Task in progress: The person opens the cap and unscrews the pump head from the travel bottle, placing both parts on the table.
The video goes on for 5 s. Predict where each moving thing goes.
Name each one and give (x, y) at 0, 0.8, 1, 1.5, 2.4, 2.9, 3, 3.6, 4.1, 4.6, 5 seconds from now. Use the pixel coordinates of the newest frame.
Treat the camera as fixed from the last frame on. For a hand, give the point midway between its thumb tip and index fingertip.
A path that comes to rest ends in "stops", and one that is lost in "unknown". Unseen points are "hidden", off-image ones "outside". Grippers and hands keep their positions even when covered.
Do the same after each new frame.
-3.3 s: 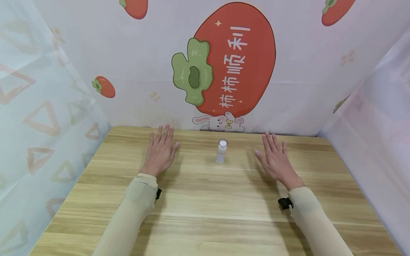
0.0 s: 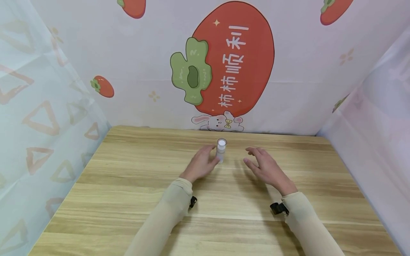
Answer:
clear plastic cap: (222, 144) (222, 144) (222, 144) (224, 144) (228, 149) (230, 155) (231, 156) (231, 161) stops
white pump head: (221, 146) (221, 146) (221, 146) (223, 146) (225, 151) (228, 156) (228, 157) (229, 161) stops
left hand: (215, 152) (220, 152) (220, 152) (221, 151) (220, 155) (219, 160) (219, 160) (220, 163) stops
right hand: (242, 155) (242, 155) (242, 155) (241, 156) (237, 155) (233, 158) (232, 158) (228, 162) stops

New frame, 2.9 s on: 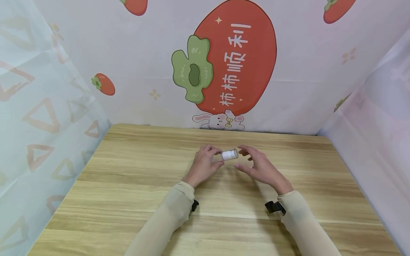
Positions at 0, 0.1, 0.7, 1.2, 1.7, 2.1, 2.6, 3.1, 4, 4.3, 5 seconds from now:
right hand: (234, 157) (233, 157) (229, 161) stops

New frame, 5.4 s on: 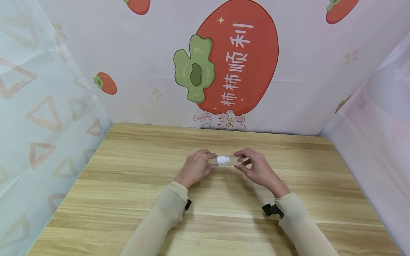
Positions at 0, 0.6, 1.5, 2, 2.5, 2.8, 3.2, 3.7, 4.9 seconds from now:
small clear travel bottle: (212, 161) (204, 160) (196, 158) (195, 158) (195, 158) (195, 158) (195, 159) (197, 159) (204, 161)
clear plastic cap: (235, 161) (234, 160) (227, 160) stops
white pump head: (223, 160) (215, 157) (207, 153) (206, 153) (206, 153) (206, 153) (206, 154) (207, 154) (215, 156)
left hand: (213, 163) (206, 160) (199, 158) (197, 159) (198, 158) (198, 158) (198, 159) (199, 160) (207, 161)
right hand: (232, 161) (231, 161) (222, 160) (220, 162) (219, 162) (218, 162) (217, 162) (217, 161) (228, 161)

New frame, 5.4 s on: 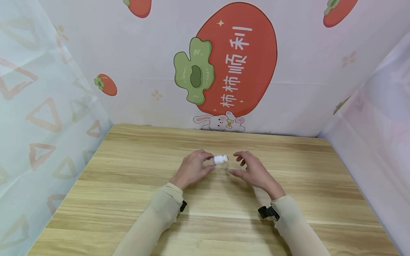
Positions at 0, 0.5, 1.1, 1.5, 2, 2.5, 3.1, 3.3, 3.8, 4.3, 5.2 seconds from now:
small clear travel bottle: (208, 163) (213, 165) (216, 166) stops
white pump head: (220, 159) (224, 163) (227, 166) stops
left hand: (211, 163) (214, 166) (217, 167) (217, 167) stops
right hand: (229, 164) (227, 165) (222, 169) (221, 167) (221, 168) (222, 168) (222, 169) (221, 169) (221, 167) (222, 165) (221, 169)

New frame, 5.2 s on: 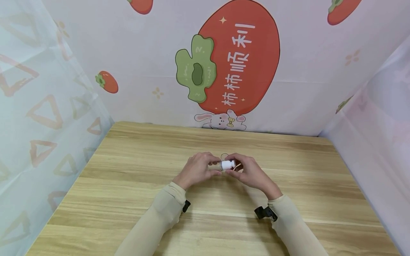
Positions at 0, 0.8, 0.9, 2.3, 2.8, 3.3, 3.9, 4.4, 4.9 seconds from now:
white pump head: (227, 165) (228, 166) (228, 166) (229, 165) (234, 164) (241, 162) stops
right hand: (222, 167) (222, 166) (222, 166) (224, 167) (228, 166) (236, 163) stops

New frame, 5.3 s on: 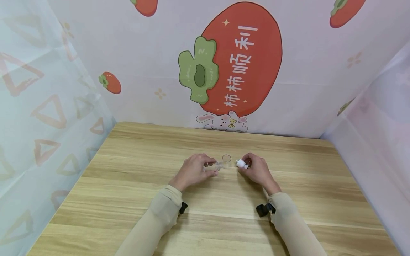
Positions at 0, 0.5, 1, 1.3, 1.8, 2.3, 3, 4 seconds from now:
small clear travel bottle: (211, 167) (210, 166) (210, 165) (208, 164) (207, 160) (207, 158) (205, 156) (205, 155)
left hand: (214, 169) (213, 167) (212, 166) (212, 165) (210, 159) (209, 158) (206, 155) (205, 155)

